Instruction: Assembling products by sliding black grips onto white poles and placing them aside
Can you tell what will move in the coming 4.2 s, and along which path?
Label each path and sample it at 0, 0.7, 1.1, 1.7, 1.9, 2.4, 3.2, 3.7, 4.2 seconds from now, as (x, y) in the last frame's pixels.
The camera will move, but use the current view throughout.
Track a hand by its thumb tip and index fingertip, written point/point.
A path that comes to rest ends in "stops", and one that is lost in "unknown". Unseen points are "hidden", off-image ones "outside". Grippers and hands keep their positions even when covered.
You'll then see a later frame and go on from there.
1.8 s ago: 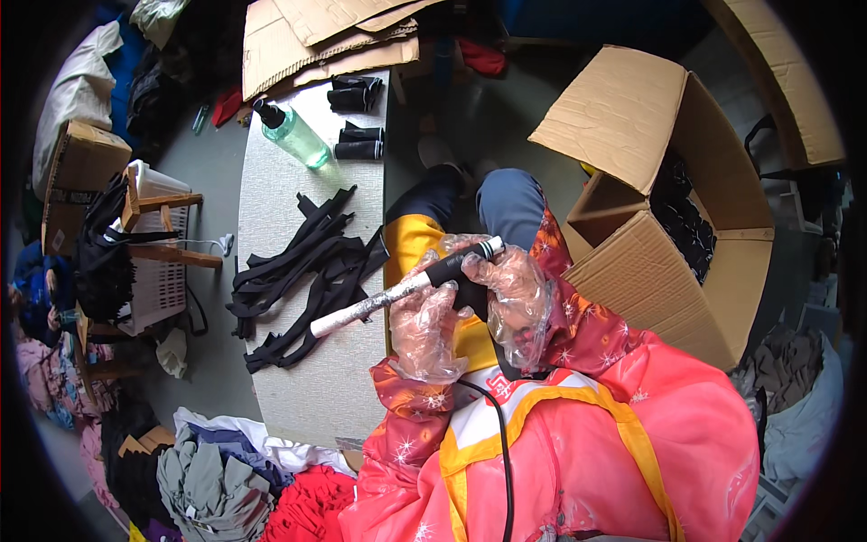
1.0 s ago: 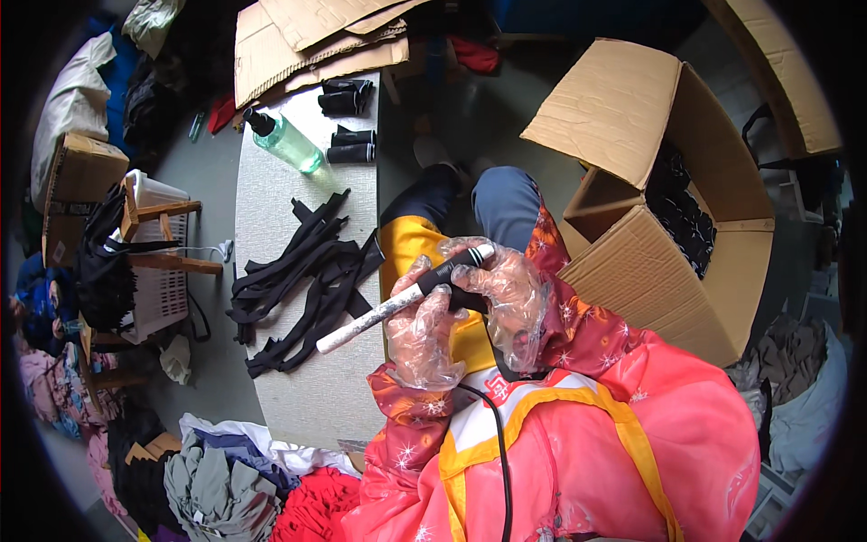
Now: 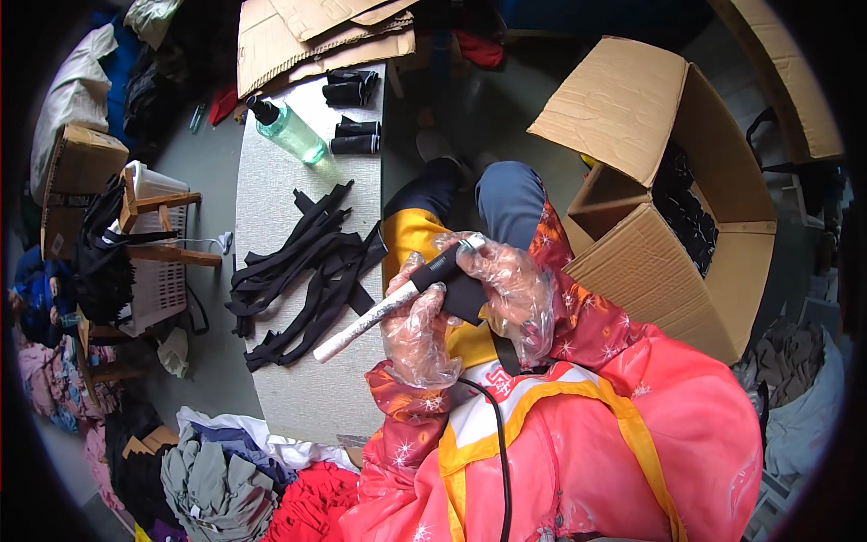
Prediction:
white pole: (401, 295) (406, 302) (408, 304) (407, 300) (405, 304) (411, 310) (470, 278) (327, 308) (330, 308)
black fabric grip strip: (443, 271) (445, 278) (445, 271) (444, 270) (440, 275) (446, 265) (484, 211) (371, 128) (355, 130)
left hand: (434, 290)/(421, 262) (437, 295)/(421, 266) (434, 294)/(418, 272) (426, 295)/(421, 274) (421, 299)/(412, 279) (438, 298)/(415, 280) (464, 287)/(473, 273) (328, 323)/(343, 320) (334, 325)/(346, 317)
right hand: (459, 258)/(446, 256) (453, 266)/(446, 257) (455, 266)/(451, 259) (454, 266)/(448, 260) (464, 256)/(454, 251) (451, 264)/(432, 269) (492, 208)/(481, 205) (394, 147)/(391, 127) (363, 142)/(364, 122)

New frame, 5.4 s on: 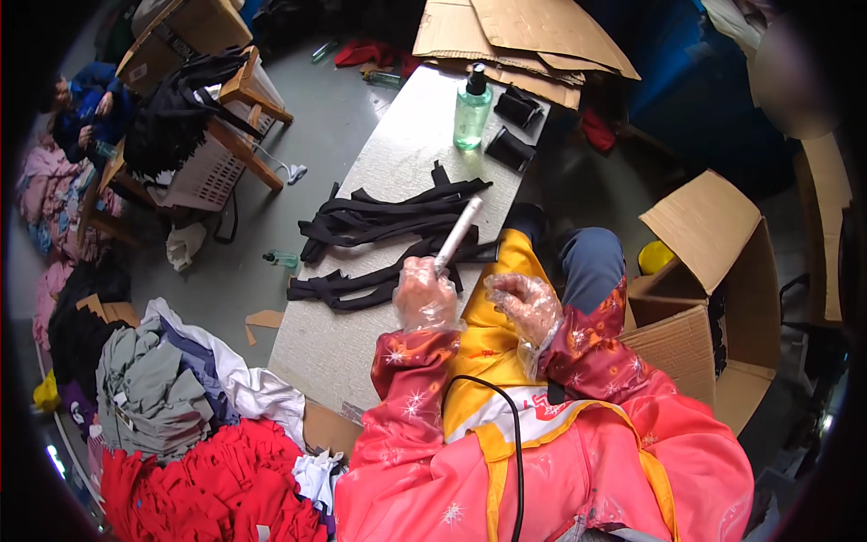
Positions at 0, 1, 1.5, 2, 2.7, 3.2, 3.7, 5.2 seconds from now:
white pole: (451, 245) (434, 250) (432, 244) (445, 251) (571, 280) (566, 280) (548, 290) (568, 324)
black fabric grip strip: (390, 275) (457, 279) (637, 319) (545, 306) (544, 301) (536, 303) (524, 310) (551, 323)
left hand: (440, 276)/(431, 265) (442, 278)/(428, 273) (438, 272)/(425, 263) (456, 270)/(430, 253) (592, 314)/(581, 301) (588, 318)/(578, 306) (575, 320)/(564, 308) (558, 339)/(552, 292)
right hand: (497, 296)/(491, 286) (501, 275)/(501, 259) (760, 324)/(759, 316) (565, 316)/(559, 309) (581, 318)/(576, 309) (584, 312)/(572, 308) (574, 325)/(576, 318) (578, 321)/(585, 295)

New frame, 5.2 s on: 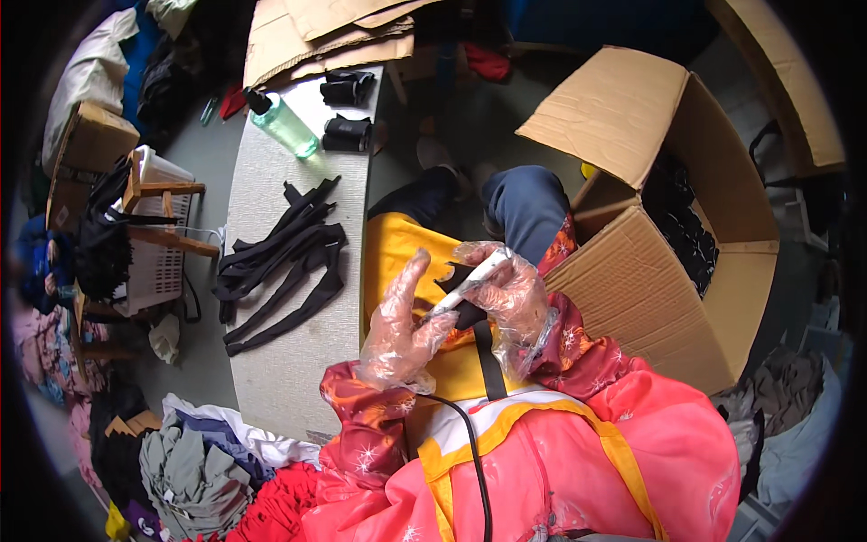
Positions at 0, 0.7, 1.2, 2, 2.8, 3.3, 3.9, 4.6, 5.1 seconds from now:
white pole: (458, 294) (460, 308) (460, 304) (458, 305) (454, 302) (458, 293) (451, 310) (451, 304) (473, 299)
black fabric grip strip: (463, 291) (470, 303) (471, 300) (471, 302) (467, 294) (474, 289) (469, 302) (473, 297) (488, 286)
left hand: (452, 314)/(428, 265) (449, 319)/(448, 307) (447, 316)/(442, 312) (451, 320)/(445, 314) (457, 319)/(453, 291) (444, 307)/(467, 283) (465, 332)/(462, 317) (453, 309)/(453, 286) (475, 314)/(464, 278)
right hand: (466, 287)/(469, 253) (472, 295)/(463, 260) (474, 292)/(468, 251) (483, 288)/(475, 242) (480, 286)/(470, 276) (487, 284)/(471, 283) (486, 288)/(485, 274) (488, 279)/(486, 266) (506, 268)/(492, 254)

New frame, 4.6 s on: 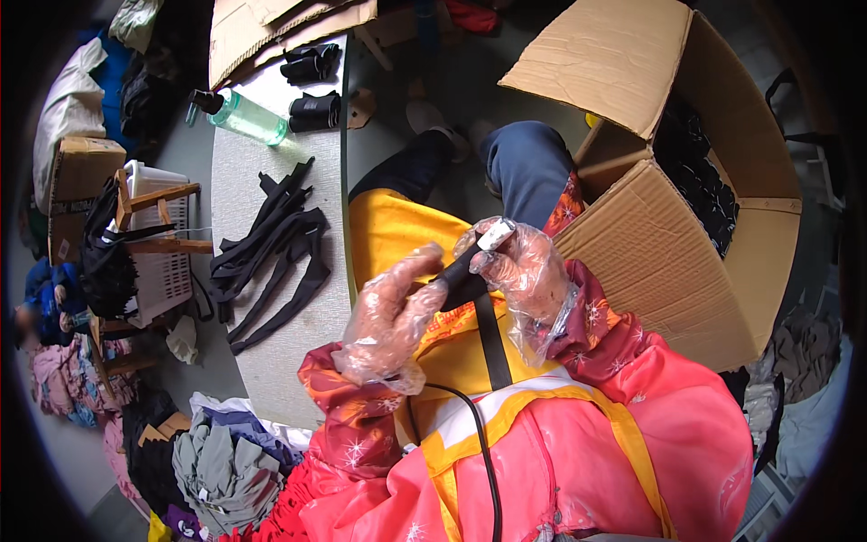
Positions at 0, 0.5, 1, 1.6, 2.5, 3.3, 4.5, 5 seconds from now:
white pole: (436, 289) (457, 282) (454, 281) (450, 280) (443, 300) (445, 294) (429, 267) (411, 266)
black fabric grip strip: (461, 278) (474, 266) (468, 270) (461, 271) (461, 293) (466, 290) (462, 276) (448, 274)
left hand: (439, 294)/(439, 267) (462, 299)/(445, 259) (455, 300)/(450, 268) (460, 296)/(445, 262) (454, 319)/(456, 305) (427, 304)/(425, 293) (445, 283)/(456, 261) (418, 264)/(437, 251)
right hand: (474, 257)/(472, 241) (492, 243)/(477, 227) (478, 246)/(470, 235) (470, 248)/(456, 234) (463, 264)/(460, 252) (467, 251)/(467, 247) (469, 261)/(467, 240) (499, 274)/(480, 228)

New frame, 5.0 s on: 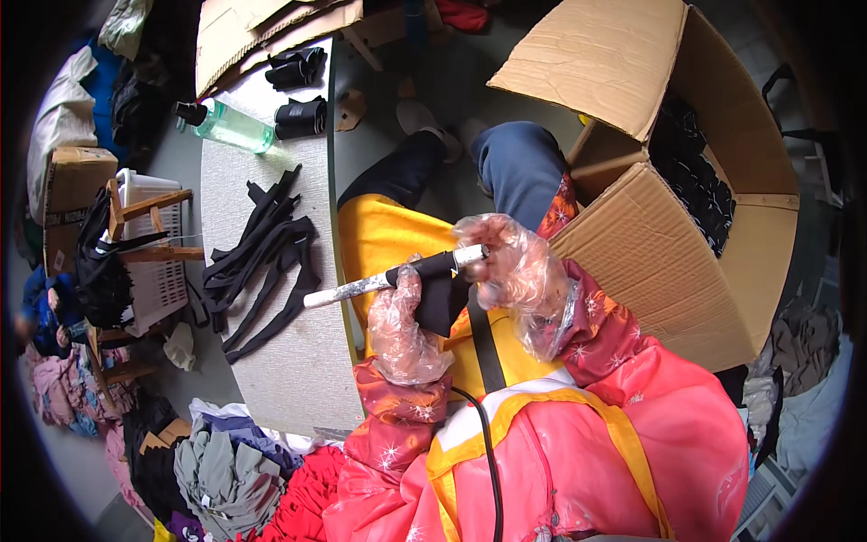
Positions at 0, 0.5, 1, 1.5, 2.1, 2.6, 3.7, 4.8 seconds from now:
white pole: (398, 276) (416, 272) (391, 283) (397, 276) (397, 263) (409, 261) (407, 289) (410, 290)
black fabric grip strip: (436, 283) (445, 293) (439, 286) (440, 284) (446, 267) (450, 264) (449, 271) (451, 273)
left hand: (406, 274)/(426, 259) (406, 275)/(440, 266) (402, 277)/(421, 257) (413, 275)/(436, 261) (430, 275)/(430, 268) (443, 286)/(435, 267) stops
right hand: (487, 282)/(467, 235) (454, 289)/(445, 262) (459, 293)/(442, 245) (454, 282)/(444, 254) (472, 253)/(461, 239) (474, 251)/(469, 233) (466, 268)/(457, 237) (459, 263)/(448, 254)

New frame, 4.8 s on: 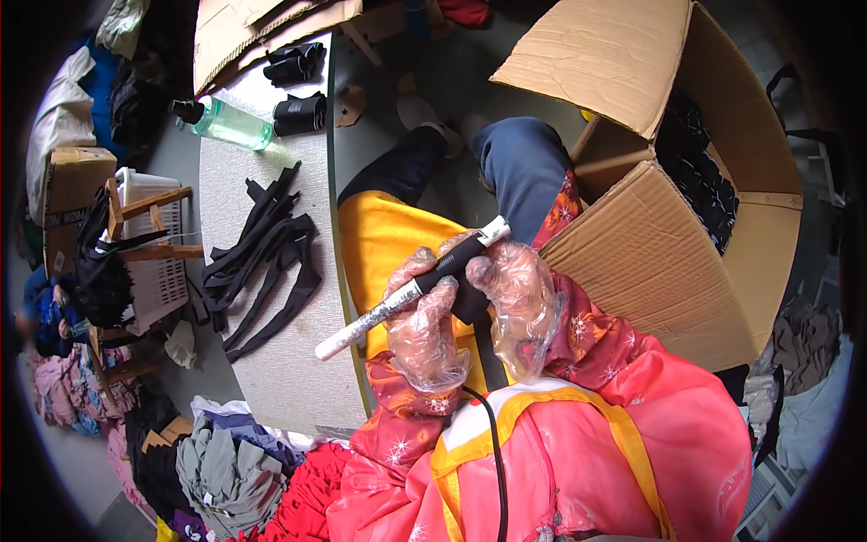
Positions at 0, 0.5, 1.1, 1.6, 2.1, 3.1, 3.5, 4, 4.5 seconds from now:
white pole: (415, 289) (413, 285) (414, 281) (421, 280) (412, 279) (417, 282) (397, 284) (375, 287) (390, 266)
black fabric grip strip: (457, 271) (456, 268) (457, 270) (461, 266) (453, 268) (457, 271) (441, 267) (439, 244) (446, 243)
left hand: (446, 287)/(425, 257) (434, 282)/(422, 256) (435, 283)/(416, 260) (442, 281)/(423, 252) (429, 282)/(412, 256) (432, 282)/(425, 257) (414, 284)/(394, 260) (433, 273)/(402, 244) (434, 265)/(429, 233)
right hand: (465, 261)/(454, 252) (466, 263)/(456, 244) (467, 270)/(460, 241) (473, 260)/(459, 244) (464, 276)/(458, 250) (471, 269)/(462, 247) (453, 271)/(444, 254) (476, 231)/(437, 199) (467, 246)/(451, 214)

